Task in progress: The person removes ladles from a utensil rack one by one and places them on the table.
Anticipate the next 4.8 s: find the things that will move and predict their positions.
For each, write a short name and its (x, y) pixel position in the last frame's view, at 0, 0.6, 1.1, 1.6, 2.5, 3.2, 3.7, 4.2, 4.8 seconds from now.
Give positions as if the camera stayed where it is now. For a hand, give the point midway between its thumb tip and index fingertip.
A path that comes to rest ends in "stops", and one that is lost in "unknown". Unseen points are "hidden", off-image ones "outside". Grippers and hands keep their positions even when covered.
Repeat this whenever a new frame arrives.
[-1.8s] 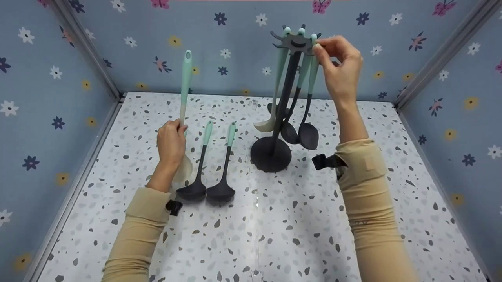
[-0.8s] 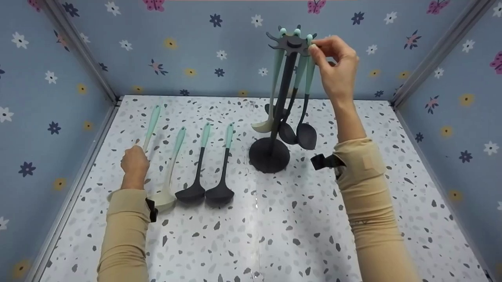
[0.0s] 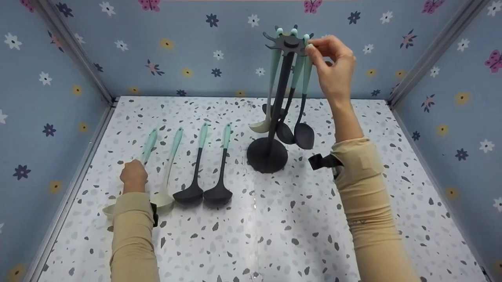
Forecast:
left hand: (136, 171) (138, 168) (136, 169) (136, 157) (188, 94) (258, 44) (279, 37) stops
right hand: (302, 43) (302, 42) (303, 42) (306, 42) (303, 83) (295, 107) (295, 109) stops

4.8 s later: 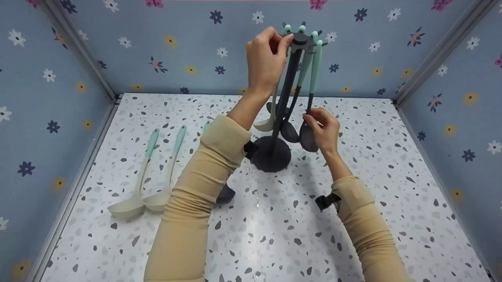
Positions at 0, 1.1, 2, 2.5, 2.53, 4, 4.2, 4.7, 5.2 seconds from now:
black ladle with mint handle: (311, 98) (324, 106) (311, 147) (310, 159) (309, 160) (308, 167) stops
right hand: (300, 110) (312, 120) (303, 152) (303, 162) (303, 163) (304, 161) (305, 151) (301, 127) (296, 105)

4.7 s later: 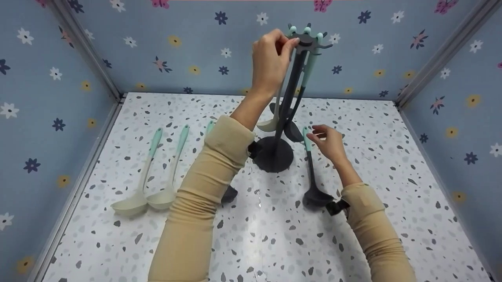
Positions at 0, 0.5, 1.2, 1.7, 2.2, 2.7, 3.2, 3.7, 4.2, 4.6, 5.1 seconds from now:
black ladle with mint handle: (301, 92) (301, 92) (301, 92) (302, 94) (304, 92) (313, 92) (329, 99) (337, 120) (337, 144) (336, 154) (335, 165)
right hand: (304, 127) (299, 106) (289, 102) (290, 103) (293, 102) (302, 101) (319, 108) (328, 125) (329, 145) (329, 156) (330, 164)

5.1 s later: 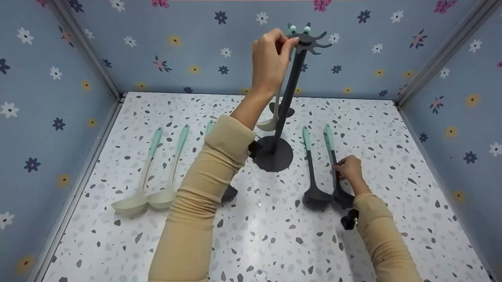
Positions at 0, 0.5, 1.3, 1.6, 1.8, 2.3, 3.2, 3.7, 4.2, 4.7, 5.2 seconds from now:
black ladle with mint handle: (292, 81) (292, 81) (292, 81) (292, 81) (292, 81) (292, 81) (292, 81) (292, 81) (292, 81) (297, 85) (304, 91)
cream ladle with mint handle: (279, 87) (279, 87) (279, 87) (279, 87) (279, 87) (279, 87) (279, 87) (279, 87) (279, 87) (283, 88) (292, 87)
left hand: (289, 41) (290, 40) (289, 40) (289, 40) (288, 40) (286, 34) (284, 45) (290, 50) (289, 51) (277, 42) (271, 38)
right hand: (329, 164) (329, 167) (331, 164) (334, 152) (333, 139) (333, 97) (314, 30) (303, 33) (303, 33) (308, 38) (301, 49)

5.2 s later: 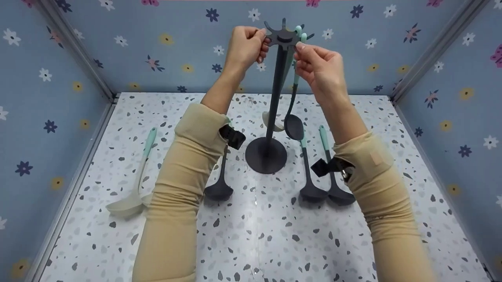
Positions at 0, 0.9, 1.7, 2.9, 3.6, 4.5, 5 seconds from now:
black ladle with mint handle: (295, 89) (295, 93) (295, 93) (298, 93) (311, 92) (352, 116) (358, 141)
left hand: (261, 35) (259, 29) (272, 39) stops
right hand: (291, 45) (287, 49) (299, 78) (288, 98) (302, 96) (343, 114) (350, 137)

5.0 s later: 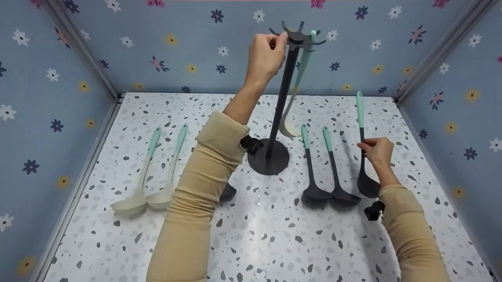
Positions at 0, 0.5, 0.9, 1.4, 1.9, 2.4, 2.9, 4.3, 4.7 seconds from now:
black ladle with mint handle: (362, 143) (362, 156) (360, 161) (358, 164) stops
right hand: (354, 138) (354, 151) (354, 157) (351, 161) (350, 163) (349, 147) (325, 117) (284, 97) (286, 98)

